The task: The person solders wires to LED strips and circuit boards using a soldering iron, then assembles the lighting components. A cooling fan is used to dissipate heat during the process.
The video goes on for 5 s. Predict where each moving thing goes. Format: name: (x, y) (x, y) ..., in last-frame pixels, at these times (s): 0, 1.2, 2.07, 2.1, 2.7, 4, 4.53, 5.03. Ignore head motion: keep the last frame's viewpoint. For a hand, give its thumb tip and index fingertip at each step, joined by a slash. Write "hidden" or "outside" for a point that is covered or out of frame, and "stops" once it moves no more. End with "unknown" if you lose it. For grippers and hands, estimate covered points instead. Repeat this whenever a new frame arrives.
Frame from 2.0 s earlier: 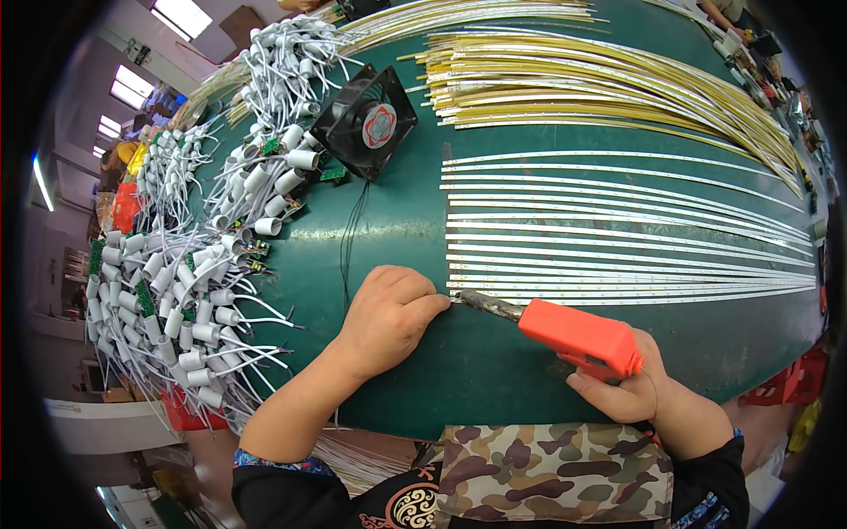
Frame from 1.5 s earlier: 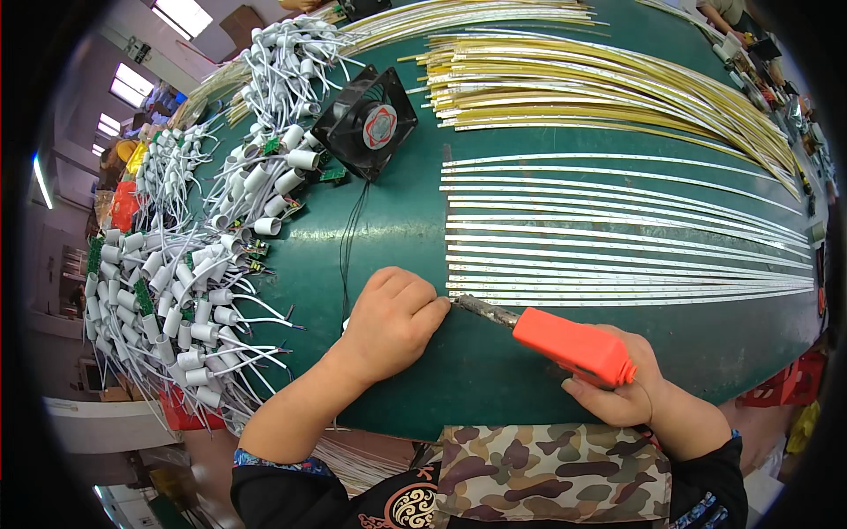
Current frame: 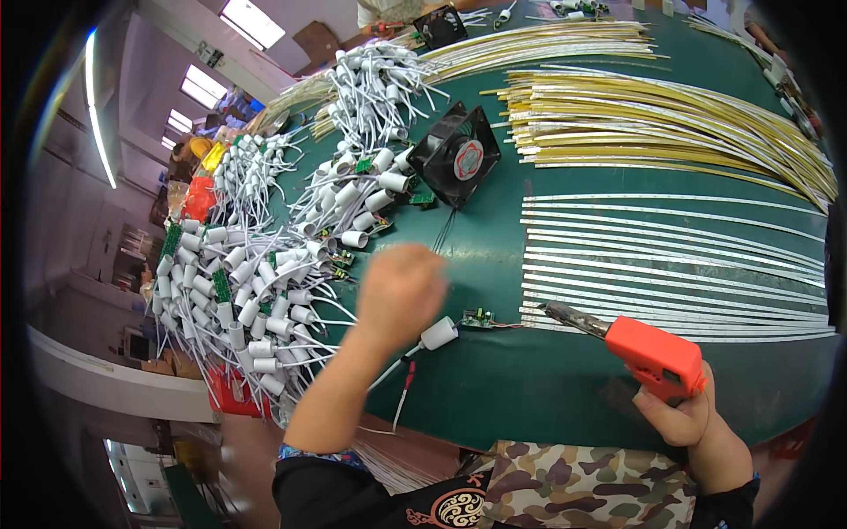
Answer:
orange soldering gun: (651, 354) (636, 305) (611, 330) (611, 331) (635, 313) (661, 333) (624, 365) (616, 369)
white socket with cord and circuit board: hidden (559, 371) (561, 384) (561, 387) (556, 404) (421, 298) (435, 298) (432, 297)
left hand: (437, 282)/(440, 262) (579, 371)/(587, 327) (566, 376)/(571, 364) (567, 373)/(573, 361) (586, 384)/(593, 332) (498, 310)/(486, 310) (509, 320)/(500, 317) (507, 319)/(499, 317)
right hand: (646, 400)/(643, 361) (594, 369)/(609, 324) (590, 385)/(619, 315) (589, 387)/(617, 317) (607, 362)/(624, 315) (648, 392)/(645, 339) (616, 410)/(616, 370) (610, 412)/(613, 366)

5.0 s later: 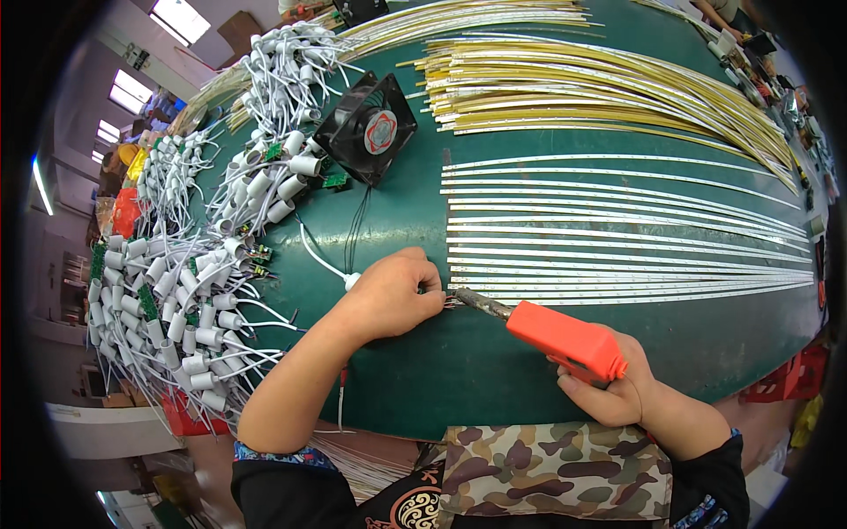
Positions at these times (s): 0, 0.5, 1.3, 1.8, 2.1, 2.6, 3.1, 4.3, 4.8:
orange soldering gun: (564, 339) (577, 337) (579, 330) (580, 327) (580, 326) (562, 334) (559, 336) (566, 334) (575, 329)
right hand: (565, 384)/(560, 336) (571, 384)/(568, 334) (574, 377)/(574, 326) (578, 375)/(576, 324) (576, 374)/(575, 323) (564, 379)/(561, 329) (565, 379)/(560, 330) (568, 379)/(566, 328) (577, 375)/(577, 325)

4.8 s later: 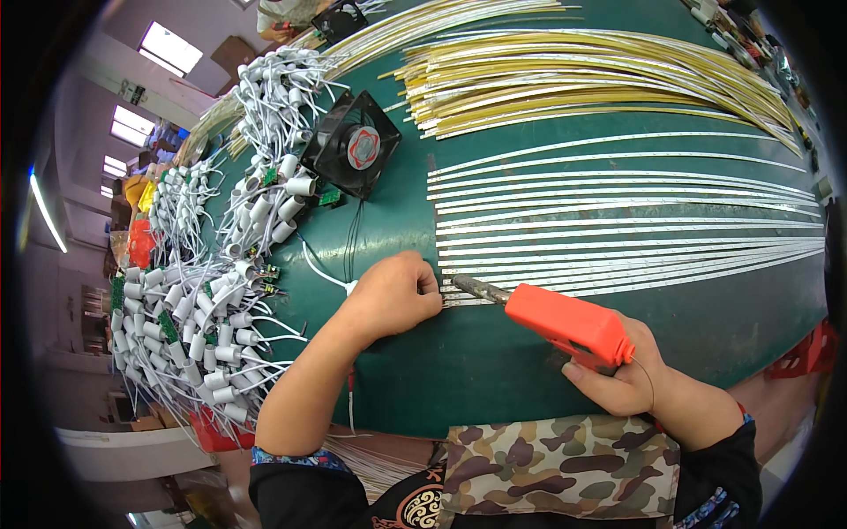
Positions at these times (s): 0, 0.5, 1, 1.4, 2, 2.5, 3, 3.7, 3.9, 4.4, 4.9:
orange soldering gun: (565, 323) (567, 322) (567, 318) (568, 318) (570, 315) (570, 317) (559, 329) (570, 325) (569, 322) (590, 295) (597, 282)
white socket with cord and circuit board: hidden hidden hidden hidden hidden hidden hidden hidden hidden (254, 201) (289, 194)
left hand: (432, 300)/(423, 298) (428, 307)/(427, 298) (433, 312)/(435, 302) (434, 313)/(434, 295) (434, 305)/(436, 290) (428, 308)/(437, 298) (432, 307)/(438, 303) (428, 310)/(441, 301) (429, 310)/(440, 301) (486, 517)/(490, 512) (303, 222)/(307, 207)
right hand: (571, 369)/(565, 318) (573, 369)/(568, 316) (573, 367)/(570, 317) (574, 366)/(571, 316) (574, 366)/(568, 313) (572, 367)/(567, 318) (564, 374)/(557, 323) (570, 370)/(564, 322) (572, 369)/(565, 321) (590, 354)/(579, 291) (598, 340)/(586, 289)

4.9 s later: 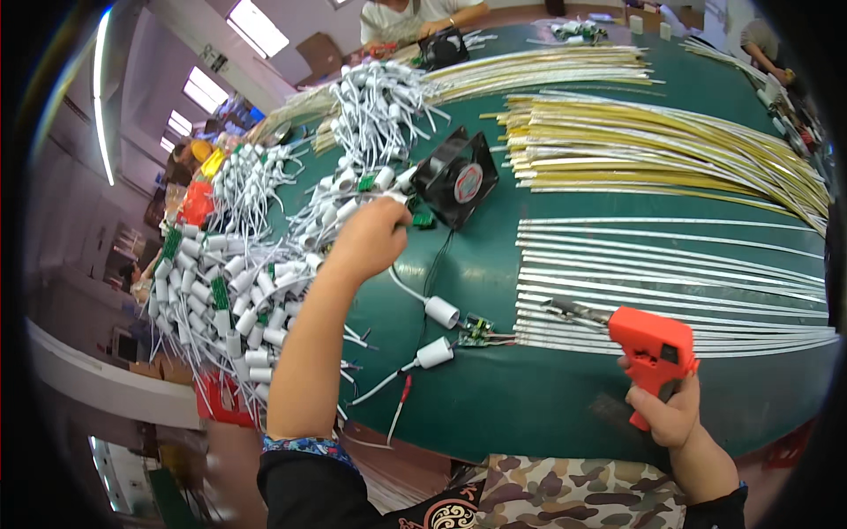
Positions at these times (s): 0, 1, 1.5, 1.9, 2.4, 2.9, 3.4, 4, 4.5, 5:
orange soldering gun: (651, 344) (630, 362) (634, 331) (632, 329) (635, 336) (678, 322) (718, 312) (692, 326) (680, 329) (668, 333)
white socket with cord and circuit board: (434, 353) (434, 353) (434, 353) (434, 353) (434, 353) (434, 353) (434, 353) (434, 353) (437, 366) (427, 389)
white socket with cord and circuit board: (396, 201) (592, 398) (597, 398) (594, 385) (607, 397) (588, 431) (515, 397) (413, 304) (395, 327) hidden
left hand: (402, 231)/(409, 218) (586, 351)/(599, 340) (588, 388)/(611, 362) (589, 370)/(584, 360) (618, 370)/(610, 356) (597, 401)/(612, 378) (498, 372)/(494, 367) (491, 303)/(485, 299) (501, 329)/(495, 326) (502, 333)/(491, 331)
right hand: (641, 393)/(641, 349) (605, 398)/(654, 329) (614, 383)/(632, 331) (615, 380)/(632, 327) (613, 387)/(630, 337) (636, 382)/(643, 354) (662, 367)/(670, 344) (644, 383)/(656, 349) (640, 384)/(647, 352) (636, 391)/(642, 347)

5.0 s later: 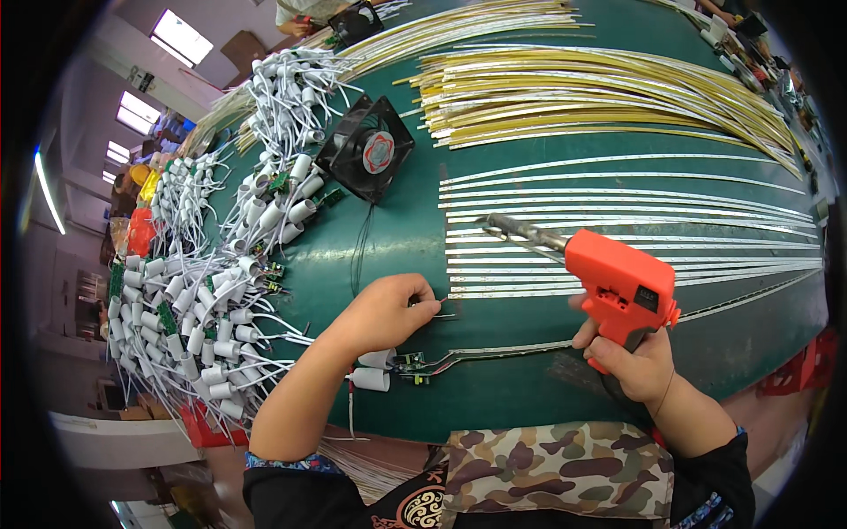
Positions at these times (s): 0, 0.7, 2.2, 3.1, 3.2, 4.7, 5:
orange soldering gun: (618, 280) (577, 315) (572, 323) (557, 325) (557, 325) (571, 318) (571, 318)
right hand: (593, 349)/(591, 299) (573, 367)/(569, 326) (568, 370)/(567, 327) (558, 371)/(556, 326) (557, 372)/(555, 326) (570, 367)/(572, 320) (568, 367)/(571, 319)

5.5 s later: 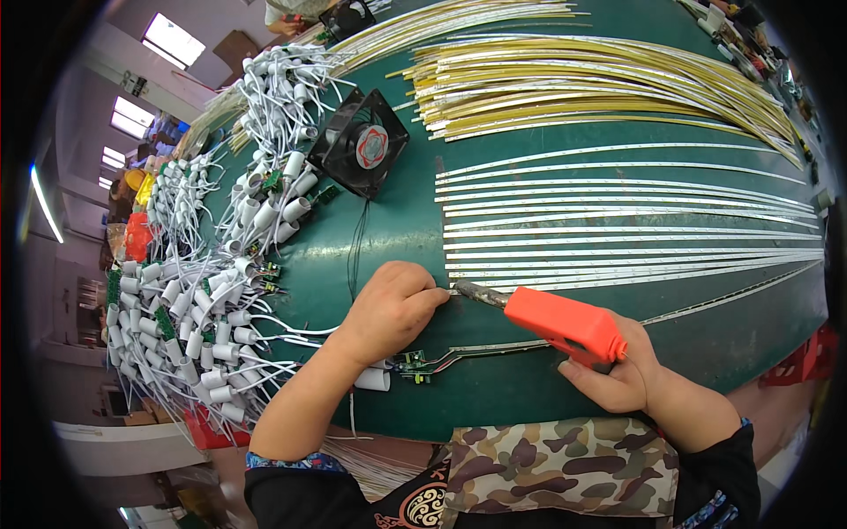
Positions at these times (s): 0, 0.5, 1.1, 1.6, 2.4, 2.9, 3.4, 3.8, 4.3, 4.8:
orange soldering gun: (562, 324) (558, 329) (575, 317) (577, 316) (645, 282) (633, 283) (610, 264) (571, 262) (550, 279) (544, 326)
white socket with cord and circuit board: hidden hidden hidden hidden hidden (257, 279) (451, 339) (520, 351) (501, 378) (513, 364)
long white LED strip: (635, 279) (635, 279) (635, 279) (647, 279) (682, 323) stops
left hand: (430, 305)/(443, 297) (433, 304)/(443, 297) (431, 304)/(444, 296) (418, 308)/(431, 280) (266, 263)/(261, 251) (262, 294)/(261, 285) (431, 289)/(433, 269) (531, 325)/(520, 295) (527, 339)/(536, 321) (534, 288)/(533, 280)
right hand: (564, 370)/(565, 322) (563, 375)/(560, 321) (572, 366)/(571, 322) (576, 360)/(581, 313) (631, 339)/(632, 275) (624, 338)/(623, 271) (575, 339)/(580, 285) (550, 331)/(568, 256) (566, 324)/(573, 253) (554, 350)/(573, 282)

